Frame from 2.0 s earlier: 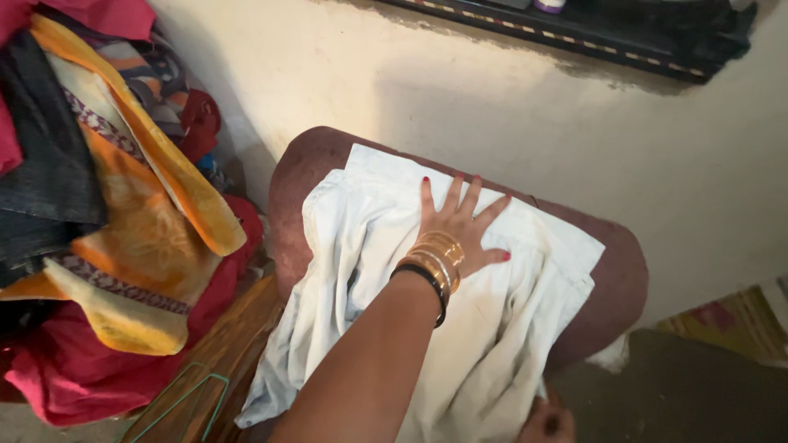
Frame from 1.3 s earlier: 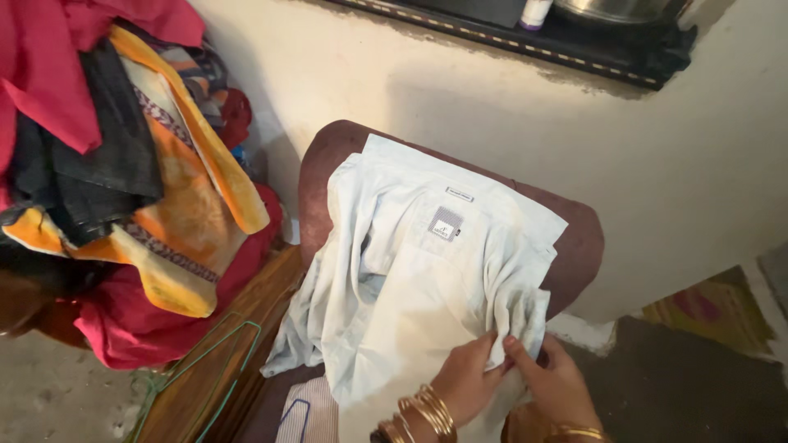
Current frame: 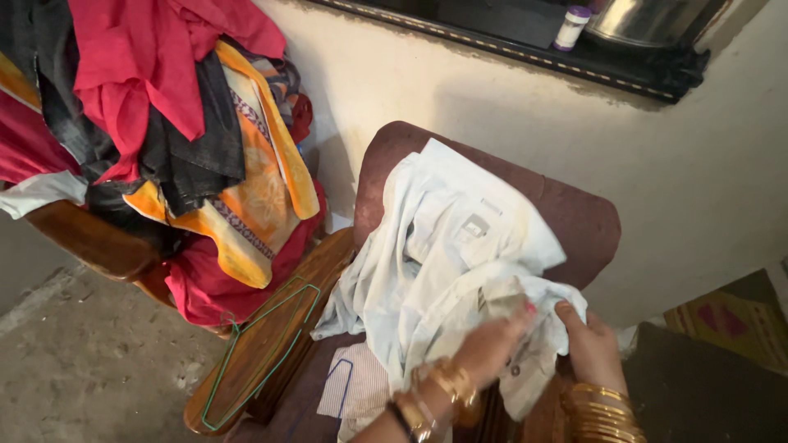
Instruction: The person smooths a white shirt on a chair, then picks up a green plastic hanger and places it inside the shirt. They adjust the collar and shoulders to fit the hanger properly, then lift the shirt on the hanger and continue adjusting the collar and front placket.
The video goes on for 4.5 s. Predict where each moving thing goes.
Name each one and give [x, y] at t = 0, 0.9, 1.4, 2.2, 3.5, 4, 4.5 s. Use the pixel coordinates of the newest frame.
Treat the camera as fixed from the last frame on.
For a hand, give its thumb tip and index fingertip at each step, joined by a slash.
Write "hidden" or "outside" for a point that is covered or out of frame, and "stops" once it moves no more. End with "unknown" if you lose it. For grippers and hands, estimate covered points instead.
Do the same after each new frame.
white collared shirt: [443, 283] [423, 312] [420, 332] [435, 345] [407, 360] [399, 352] [397, 344]
left hand: [525, 318]/[517, 325] [497, 372]/[501, 346] [484, 365]/[479, 354] [481, 374]/[478, 375] [461, 392]/[459, 385] [450, 396]/[449, 380] [454, 396]/[446, 387]
right hand: [562, 304]/[554, 308] [502, 391]/[507, 353] [505, 396]/[500, 375] [508, 390]/[502, 374] [480, 387]/[483, 382] [468, 393]/[471, 386] [469, 401]/[474, 392]

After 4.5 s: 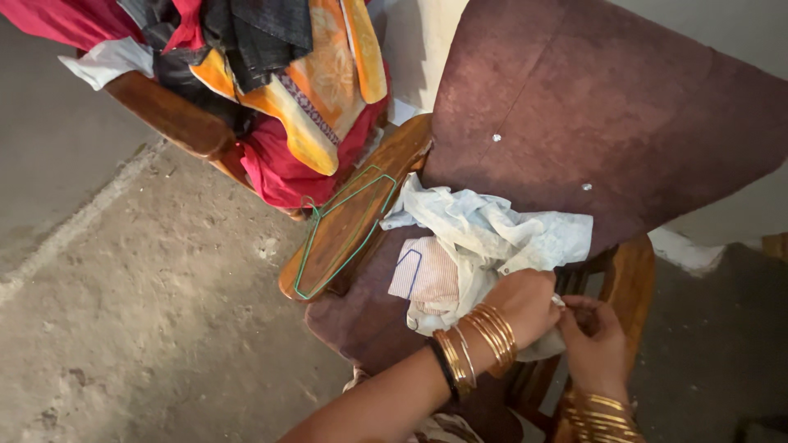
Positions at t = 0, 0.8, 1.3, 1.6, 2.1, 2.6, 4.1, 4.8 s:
left hand: [554, 306]/[543, 296] [552, 302]/[547, 295] [560, 301]/[554, 293] [563, 306]/[562, 303] [558, 311]/[553, 306] [564, 308]/[553, 304] [577, 301]/[566, 299] [582, 310]/[567, 306]
right hand: [562, 310]/[567, 301] [563, 310]/[562, 307] [569, 311]/[569, 307] [575, 313]/[573, 315] [564, 324]/[569, 319] [572, 315]/[575, 309] [580, 317]/[585, 316] [586, 322]/[585, 320]

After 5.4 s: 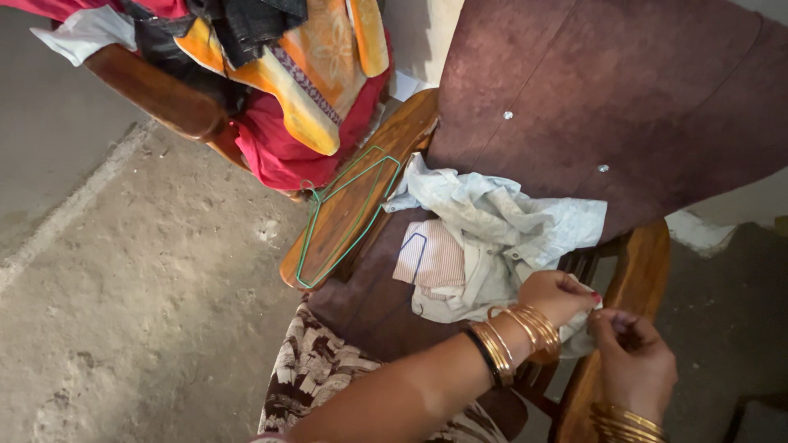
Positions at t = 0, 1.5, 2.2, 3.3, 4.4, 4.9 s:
white collared shirt: [496, 236] [497, 239] [481, 232] [485, 229] [475, 251] [469, 249]
left hand: [598, 299]/[585, 299] [536, 314]/[548, 313] [458, 273]/[463, 267] [504, 251]/[497, 232] [446, 234]/[454, 217] [446, 235]/[448, 236]
right hand: [598, 318]/[602, 316] [590, 335]/[590, 336] [494, 301]/[493, 298] [518, 255]/[532, 243] [531, 243]/[534, 246] [525, 234]/[526, 236]

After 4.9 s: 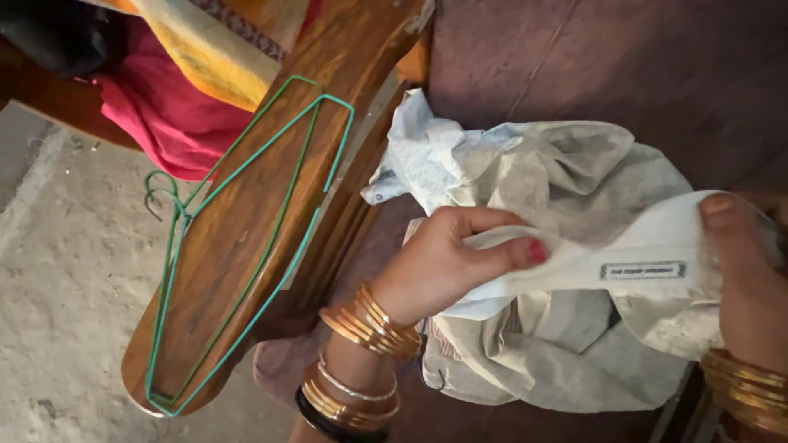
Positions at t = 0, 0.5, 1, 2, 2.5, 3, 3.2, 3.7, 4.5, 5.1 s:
white collared shirt: [573, 258] [552, 255] [550, 259] [554, 254] [566, 273] outside hidden hidden hidden outside
left hand: [522, 240]/[523, 237] [440, 174]/[451, 190] [464, 237]/[447, 212] [446, 218]/[441, 200] [434, 231]/[432, 219] unknown
right hand: [712, 208]/[705, 212] [632, 240]/[641, 238] [653, 194]/[658, 200] [670, 185]/[673, 190] [724, 180]/[719, 186] outside unknown

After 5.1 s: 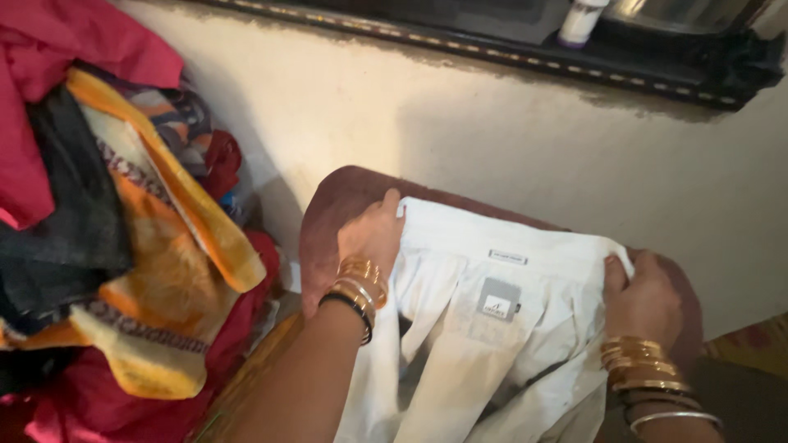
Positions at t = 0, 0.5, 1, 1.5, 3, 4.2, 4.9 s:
white collared shirt: [480, 345] [483, 348] [488, 336] [508, 316] [478, 332] [490, 331] [409, 335]
left hand: [405, 209]/[394, 204] [420, 197]/[416, 190] [421, 189]/[420, 186] [418, 151]/[417, 140] [498, 262]/[475, 204] [476, 234]/[472, 204] [470, 232]/[464, 202]
right hand: [611, 255]/[631, 256] [621, 251]/[638, 254] [626, 247]/[645, 247] [724, 243]/[727, 261] [563, 259]/[587, 235] [504, 238]/[516, 212] [491, 234]/[498, 219]

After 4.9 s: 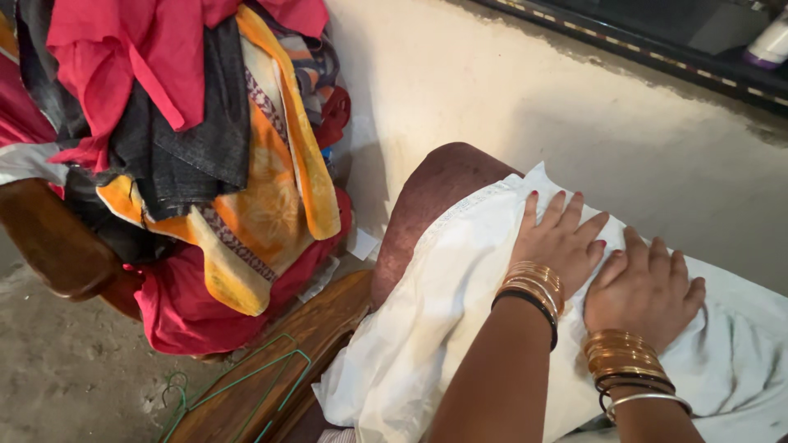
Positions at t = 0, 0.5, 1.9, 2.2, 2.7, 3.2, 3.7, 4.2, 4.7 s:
teal-green hanger: [240, 412] [240, 412] [240, 412] [240, 412] [240, 412] [240, 412] [240, 412] [240, 412] outside
left hand: [601, 245]/[601, 212] [602, 248]/[599, 201] [264, 375]/[201, 336] [192, 436]/[120, 408] outside outside outside outside outside
right hand: [623, 253]/[633, 240] [615, 258]/[672, 228] [287, 358]/[316, 296] [228, 393]/[252, 329] [213, 408]/[221, 354] [225, 421]/[232, 371] [222, 424]/[228, 373] [232, 415]/[236, 383] [230, 408]/[231, 400]

